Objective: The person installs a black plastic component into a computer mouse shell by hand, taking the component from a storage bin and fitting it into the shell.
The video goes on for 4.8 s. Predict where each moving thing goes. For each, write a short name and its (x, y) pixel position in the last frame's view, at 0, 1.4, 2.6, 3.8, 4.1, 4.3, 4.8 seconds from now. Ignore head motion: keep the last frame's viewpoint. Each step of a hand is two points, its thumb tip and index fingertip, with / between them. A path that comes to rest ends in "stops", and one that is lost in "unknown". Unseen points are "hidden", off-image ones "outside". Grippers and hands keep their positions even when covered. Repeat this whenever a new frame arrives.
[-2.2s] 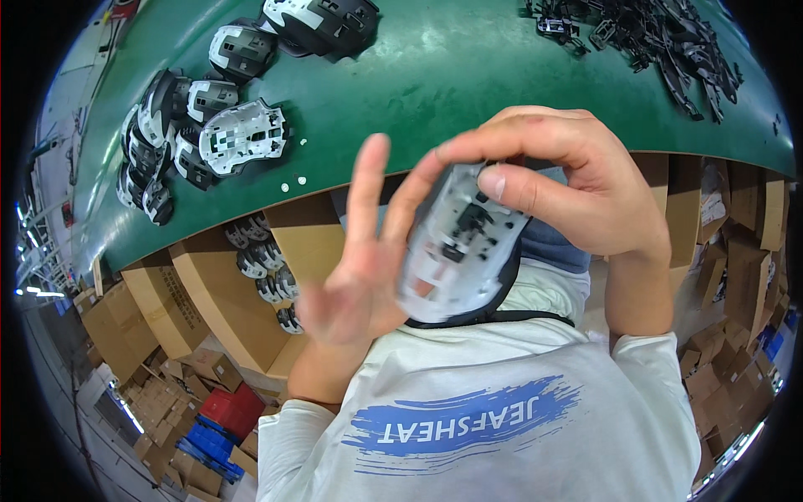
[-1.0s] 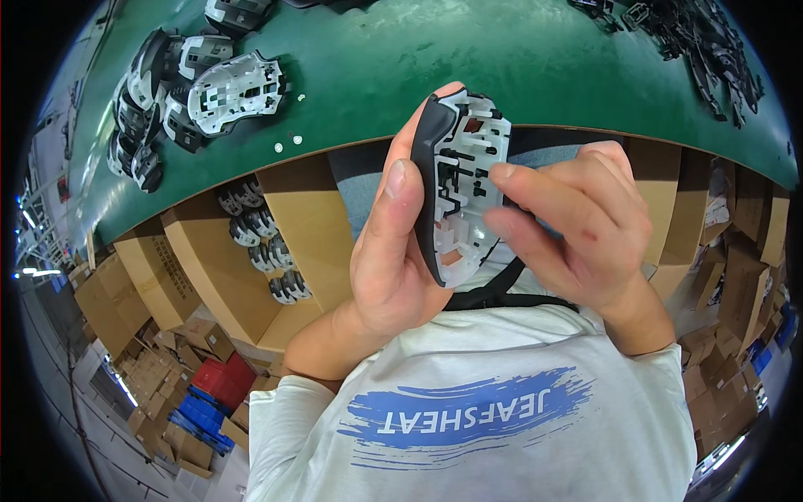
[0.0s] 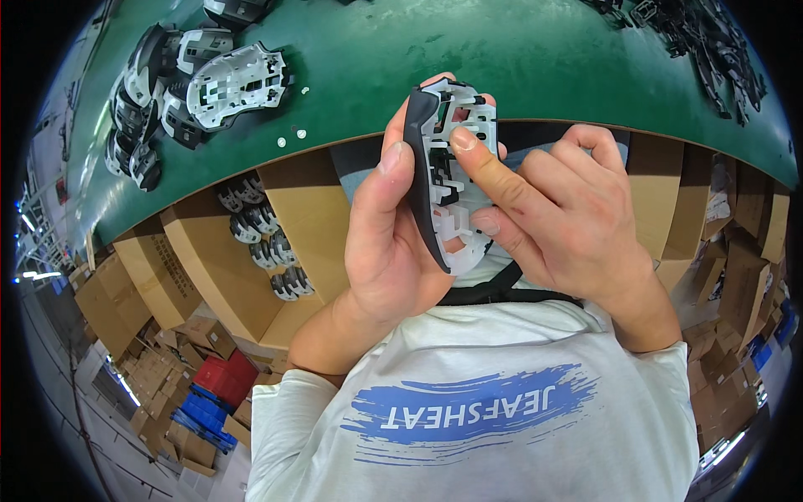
black and white mouse shell: (450, 176) (420, 135) (208, 261) hidden hidden hidden hidden
black and white mouse shell: hidden hidden hidden outside outside outside (371, 15)
small black plastic bracket: (443, 169) (411, 137) hidden hidden hidden hidden hidden
small black plastic bracket: hidden hidden hidden outside (524, 2) (540, 31) (572, 52)
left hand: (384, 143)/(448, 84) (325, 120)/(389, 46) (196, 265)/(191, 249) (219, 49)/(201, 15) outside outside (301, 20)/outside
right hand: (487, 213)/(470, 142) (454, 242)/(452, 189) (565, 33)/(554, 18) outside (537, 14)/(545, 2) (551, 46)/(556, 21) (586, 63)/(591, 48)

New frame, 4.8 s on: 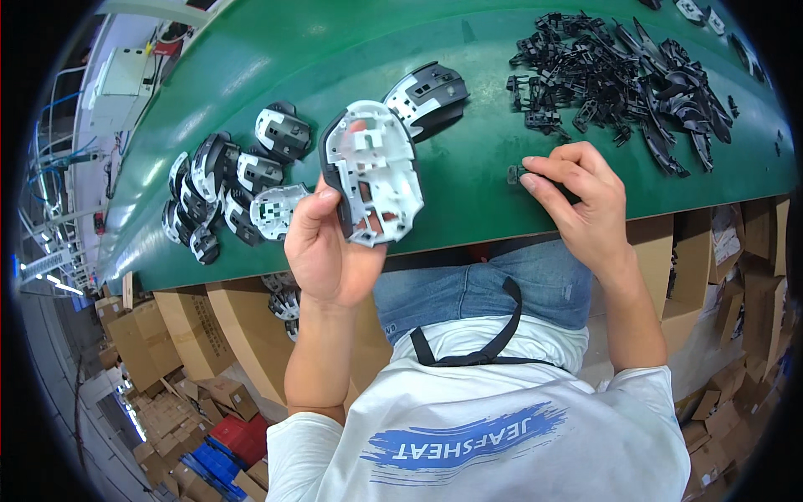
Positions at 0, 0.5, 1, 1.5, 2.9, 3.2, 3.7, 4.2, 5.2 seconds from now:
black and white mouse shell: (373, 173) (420, 243) (420, 274) (432, 298) (440, 293) (436, 295) (431, 294) (426, 296) (409, 284)
small black plastic bracket: (518, 176) (433, 256) (420, 285) (436, 293) (436, 289) (433, 290) (428, 296) (421, 292) (408, 285)
left hand: (328, 191)/(357, 132) (393, 285)/(387, 201) (412, 317)/(392, 230) (403, 328)/(355, 265) (373, 277)/(445, 239) (371, 265)/(448, 229) (378, 294)/(431, 223) (391, 317)/(415, 226) (346, 292)/(394, 228)
right hand: (530, 182)/(533, 168) (462, 269)/(459, 259) (449, 296)/(456, 290) (473, 261)/(446, 228) (466, 284)/(460, 287) (463, 292)/(454, 286) (462, 349)/(442, 323) (469, 340)/(438, 325) (456, 334)/(421, 317)

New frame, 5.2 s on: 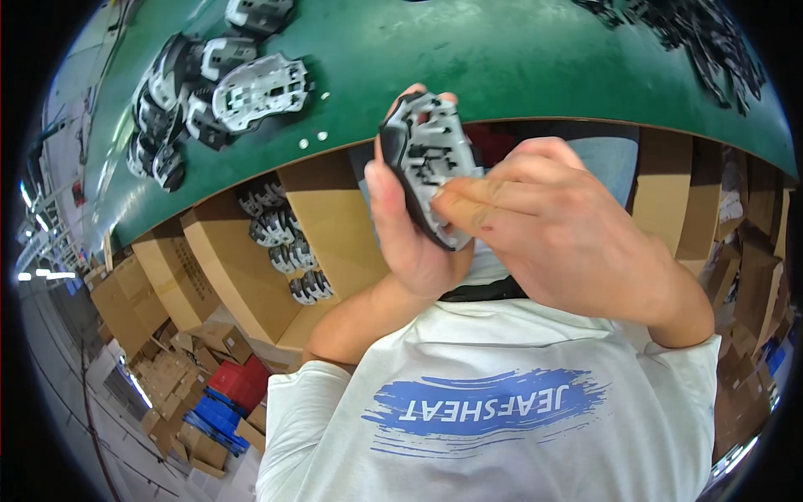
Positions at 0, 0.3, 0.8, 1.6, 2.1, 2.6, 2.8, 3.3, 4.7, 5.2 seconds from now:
black and white mouse shell: (429, 169) (412, 162) (409, 188) (442, 169) (405, 149) (384, 158) (367, 156) (369, 157) hidden hidden
small black plastic bracket: (429, 168) (412, 159) (415, 188) (409, 164) (405, 145) (385, 152) (370, 150) (372, 154) hidden hidden
left hand: (341, 175)/(408, 95) (299, 163)/(384, 69) (269, 252)/(370, 81) (400, 212)/(412, 81) (276, 149)/(374, 49) (262, 143)/(358, 41) (258, 144)/(345, 44) (293, 127)/(348, 59) (302, 210)/(281, 212) (183, 182)/(154, 164)
right hand: (495, 239)/(449, 213) (516, 227)/(465, 197) (503, 253)/(455, 229) (500, 243)/(462, 219) (533, 215)/(498, 191) (506, 239)/(471, 221) (488, 238)/(454, 222) (456, 243)/(408, 232) (501, 87)/(483, 72) (589, 4)/outside

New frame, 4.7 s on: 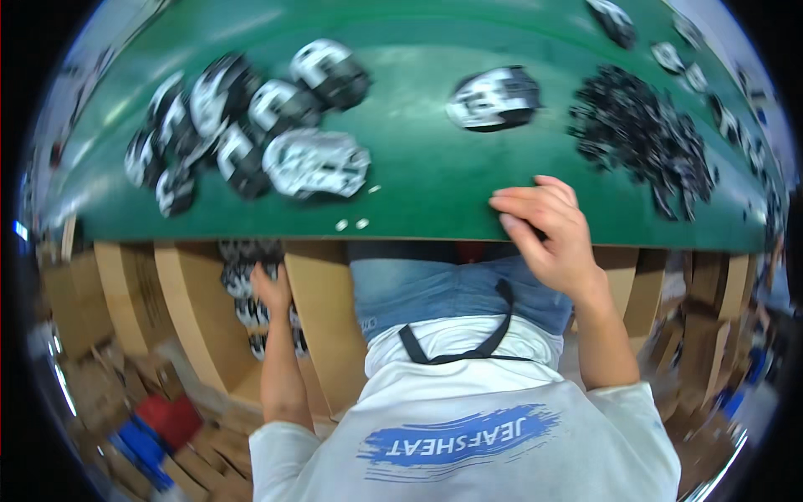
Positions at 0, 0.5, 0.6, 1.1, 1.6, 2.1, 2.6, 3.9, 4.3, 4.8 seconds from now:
black and white mouse shell: (494, 99) (494, 99) (494, 99) (466, 146) (477, 218) (478, 235) (503, 247) (499, 253) (486, 253) (483, 257)
small black plastic bracket: hidden (594, 146) (593, 151) (600, 171) (575, 191) (556, 235) (520, 249) (511, 255) (496, 257) (489, 257)
left hand: (281, 263)/(259, 259) (226, 218)/(199, 186) (399, 159)/(391, 88) (504, 156)/(481, 101) (429, 181)/(494, 165) (431, 210)/(484, 181) (500, 253)/(507, 196) (477, 238)/(509, 212) (446, 237)/(502, 206) (439, 236)/(496, 215)
right hand: (513, 215)/(504, 202) (591, 154)/(605, 139) (586, 160)/(598, 142) (600, 185)/(618, 160) (584, 200)/(592, 194) (565, 237)/(567, 211) (528, 250)/(548, 252) (530, 254)/(535, 250) (509, 261)/(517, 261) (509, 268)/(515, 264)

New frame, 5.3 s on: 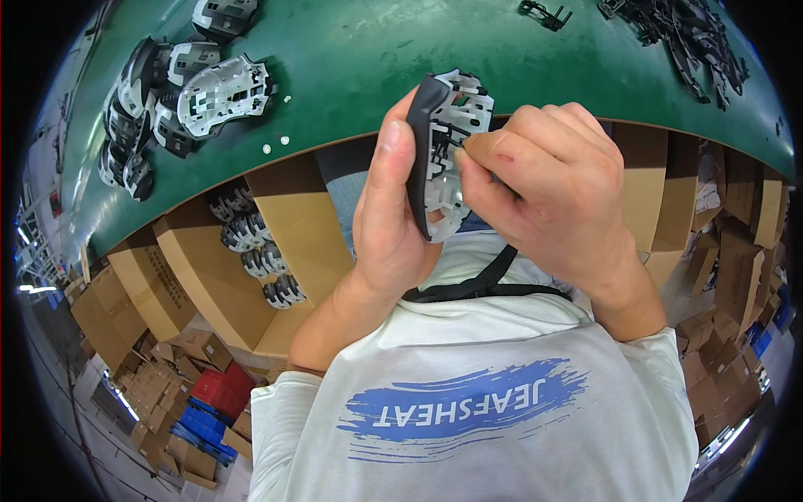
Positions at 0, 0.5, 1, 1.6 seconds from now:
black and white mouse shell: (448, 154) (442, 159) (434, 162) (466, 164)
small black plastic bracket: (443, 146) (435, 152) (428, 158) (468, 156)
left hand: (372, 130)/(445, 91) (356, 131)/(437, 87) (347, 133)/(429, 93) (377, 141)/(446, 85)
right hand: (478, 160)/(484, 160) (474, 161)/(476, 140) (461, 212)/(447, 143) (495, 170)/(492, 139)

